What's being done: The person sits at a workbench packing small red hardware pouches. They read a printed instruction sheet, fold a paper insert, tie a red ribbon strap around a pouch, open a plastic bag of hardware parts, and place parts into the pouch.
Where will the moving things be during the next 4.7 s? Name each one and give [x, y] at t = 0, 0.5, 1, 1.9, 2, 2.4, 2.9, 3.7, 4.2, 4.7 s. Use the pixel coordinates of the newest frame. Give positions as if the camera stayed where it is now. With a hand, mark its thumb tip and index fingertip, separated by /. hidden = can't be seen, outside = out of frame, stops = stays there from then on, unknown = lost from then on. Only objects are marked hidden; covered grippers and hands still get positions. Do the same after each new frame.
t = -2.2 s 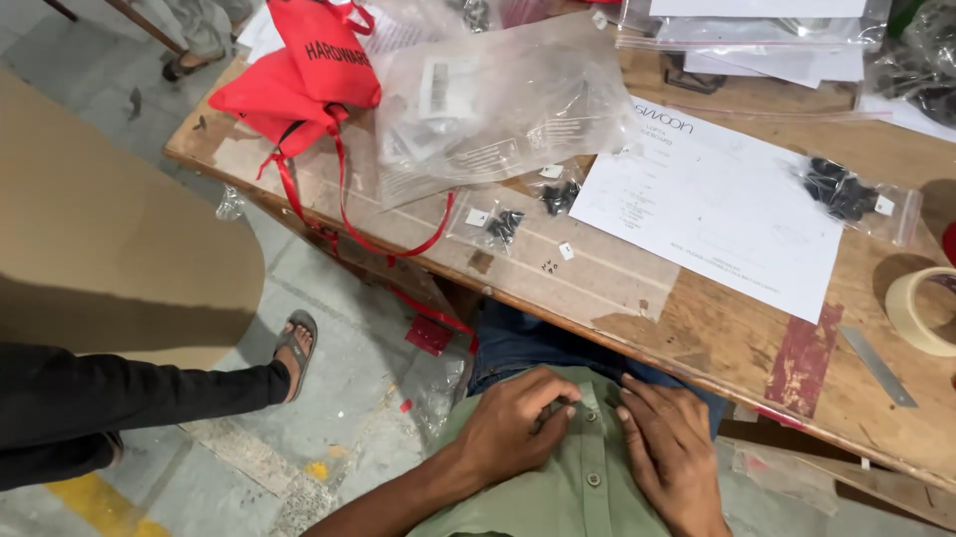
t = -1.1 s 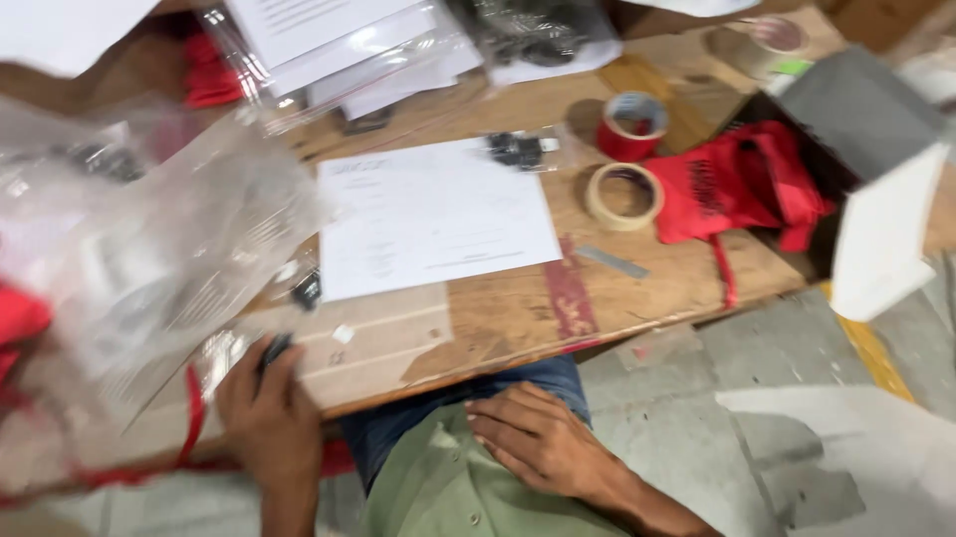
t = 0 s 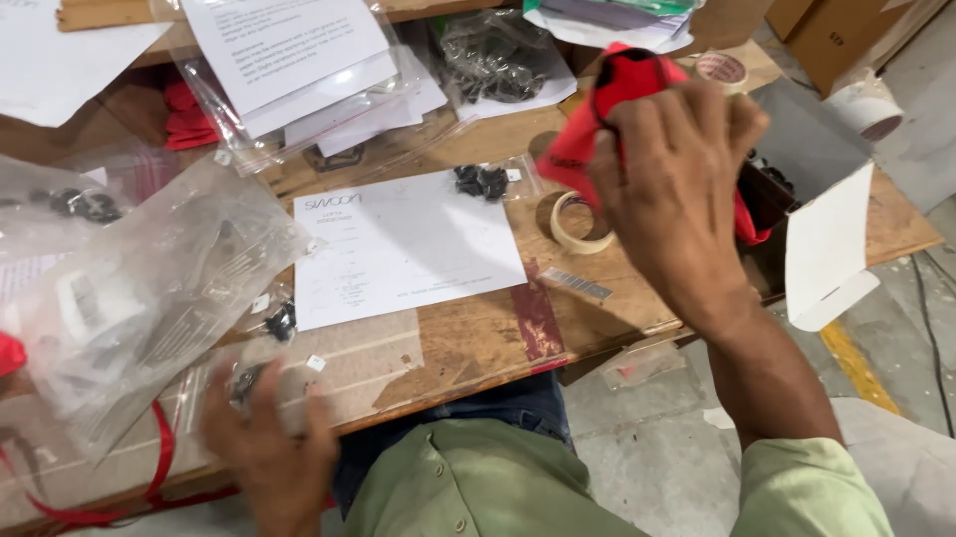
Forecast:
red HARDWARE zip pouch: [615, 119] [384, 336] [399, 346] [398, 365] [394, 362] [398, 359] [402, 381] [361, 202] [384, 257] [384, 257]
small zip bag of black parts with large label: [232, 385] [232, 385] [232, 385] [232, 385] [232, 385] [232, 385] [232, 385] [237, 392] [241, 396] [203, 401]
small zip bag of black parts with corner label: [278, 318] [278, 318] [278, 318] [278, 318] [278, 318] [278, 318] [278, 318] [278, 318] [278, 318] [258, 327]
left hand: [316, 393]/[278, 362] [371, 377]/[320, 313] [366, 380]/[355, 354] [356, 382]/[345, 366] [387, 390]/[367, 368] [392, 391]/[380, 367] [356, 398]/[332, 387] unknown
right hand: [618, 129]/[625, 122] [383, 359]/[383, 327] [422, 431]/[402, 335] [447, 411]/[472, 355] [446, 409]/[461, 364] [445, 417]/[441, 380] [462, 434]/[457, 401] [378, 236]/[363, 225] [428, 315]/[406, 274] [256, 366]/[259, 332]

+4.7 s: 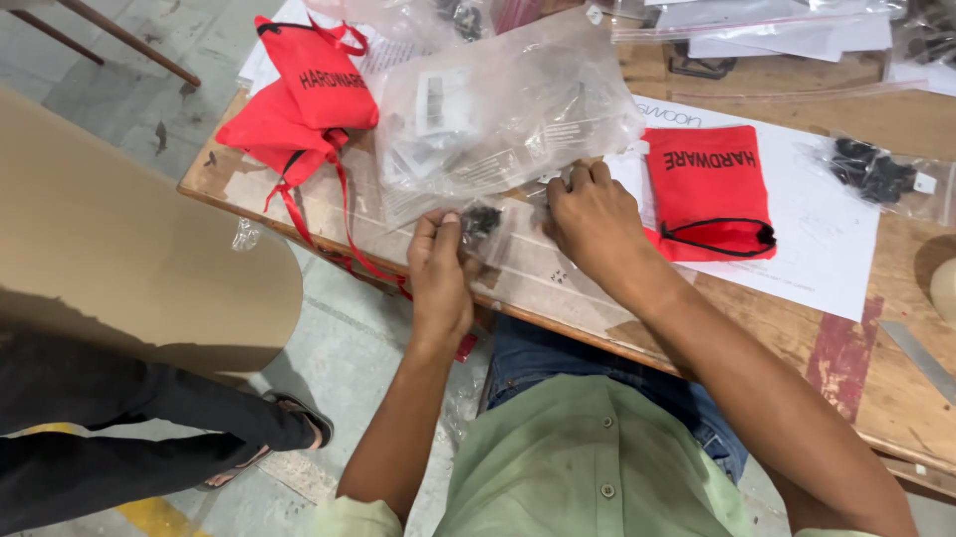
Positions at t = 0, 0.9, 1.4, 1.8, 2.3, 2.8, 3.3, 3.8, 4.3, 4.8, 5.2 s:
red HARDWARE zip pouch: [710, 191] [710, 191] [710, 191] [710, 191] [710, 191] [710, 191] [710, 191] [710, 191] [717, 181] [723, 170] [737, 159]
small zip bag of black parts with large label: [476, 228] [520, 245] [554, 243] [562, 184] [572, 185] stops
small zip bag of black parts with corner label: [550, 191] [533, 264] [566, 271] [525, 275] [562, 285] [591, 283] [673, 312] [744, 309] [818, 274] [752, 267] [788, 223]
fuller zip bag of black hardware: [890, 179] [890, 179] [890, 179] [890, 179] [881, 151] [950, 166] [700, 283] [778, 325] [836, 282] [771, 272] [808, 230]
left hand: [456, 218]/[462, 213] [510, 232]/[531, 215] [546, 246]/[553, 229] [522, 273]/[526, 257] [557, 279]/[567, 264] [589, 279]/[602, 263] [651, 277]/[673, 267] [734, 302]/[747, 276] [729, 234]/[725, 192] [757, 209]/[750, 198] [752, 217]/[752, 197]
right hand: [545, 227]/[562, 198] [537, 276]/[527, 232] [561, 283]/[574, 224] [567, 202]/[573, 176] [842, 158]/[876, 111] [911, 193]/[955, 165] [698, 289]/[708, 229] [762, 336]/[758, 276] [833, 267]/[809, 266] [772, 247]/[751, 240] [811, 210]/[793, 206]

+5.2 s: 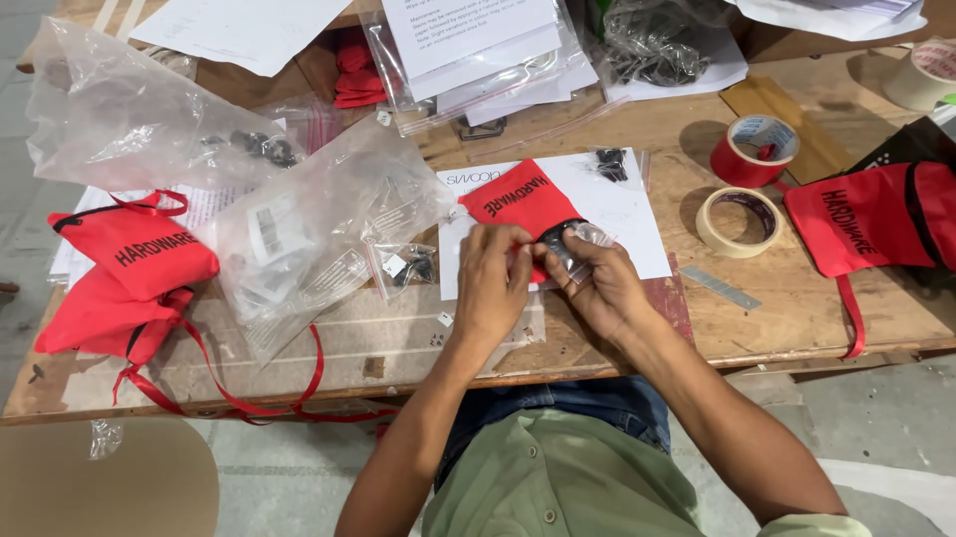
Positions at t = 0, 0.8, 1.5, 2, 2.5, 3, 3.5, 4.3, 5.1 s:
red HARDWARE zip pouch: [523, 209] [514, 219] [517, 219] [518, 228] [523, 227] [502, 221] [502, 221] [487, 251] [487, 251]
fuller zip bag of black hardware: [578, 248] [551, 249] hidden hidden hidden hidden hidden hidden hidden
large clear plastic bag with barcode: [329, 231] [329, 231] [329, 231] [329, 231] [329, 231] [329, 231] [329, 231] [303, 245] [284, 248]
left hand: [529, 254]/[522, 240] [526, 276]/[512, 253] [532, 284]/[519, 259] [539, 301]/[537, 258] [543, 290]/[532, 248] [495, 266]/[491, 247] [495, 259]/[479, 239] [421, 219]/[422, 182] [381, 277]/[373, 266]
right hand: [572, 233]/[561, 234] [547, 248]/[546, 250] [554, 233]/[551, 231] [571, 248]/[585, 245] [633, 273]/[655, 242] [576, 287]/[621, 236] [563, 323]/[600, 256] [560, 321]/[583, 283] [393, 215]/[363, 209]

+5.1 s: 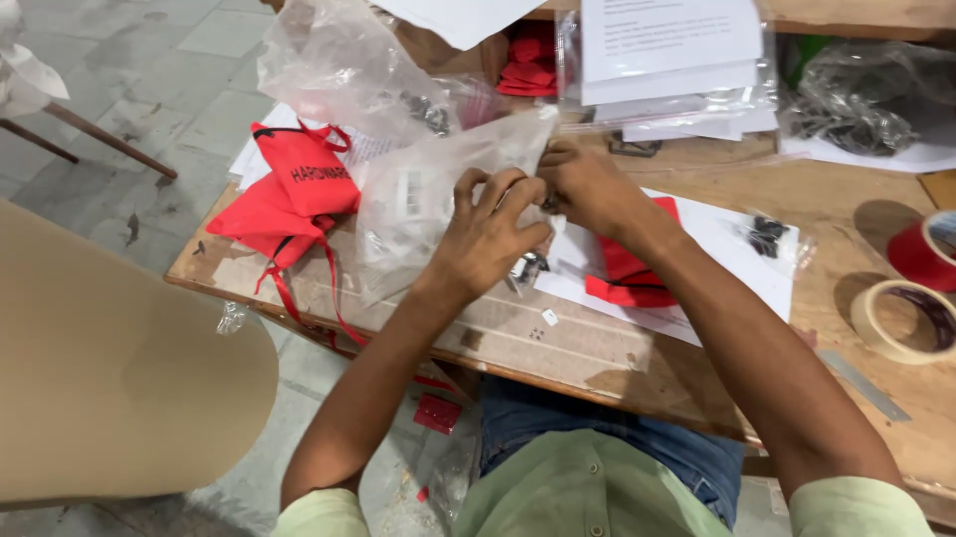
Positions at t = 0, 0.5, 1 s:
left hand: [539, 249]/[538, 238] [524, 232]/[522, 223] [409, 250]/[375, 221]
right hand: [564, 196]/[540, 182] [568, 217]/[537, 213] [516, 202]/[501, 187]

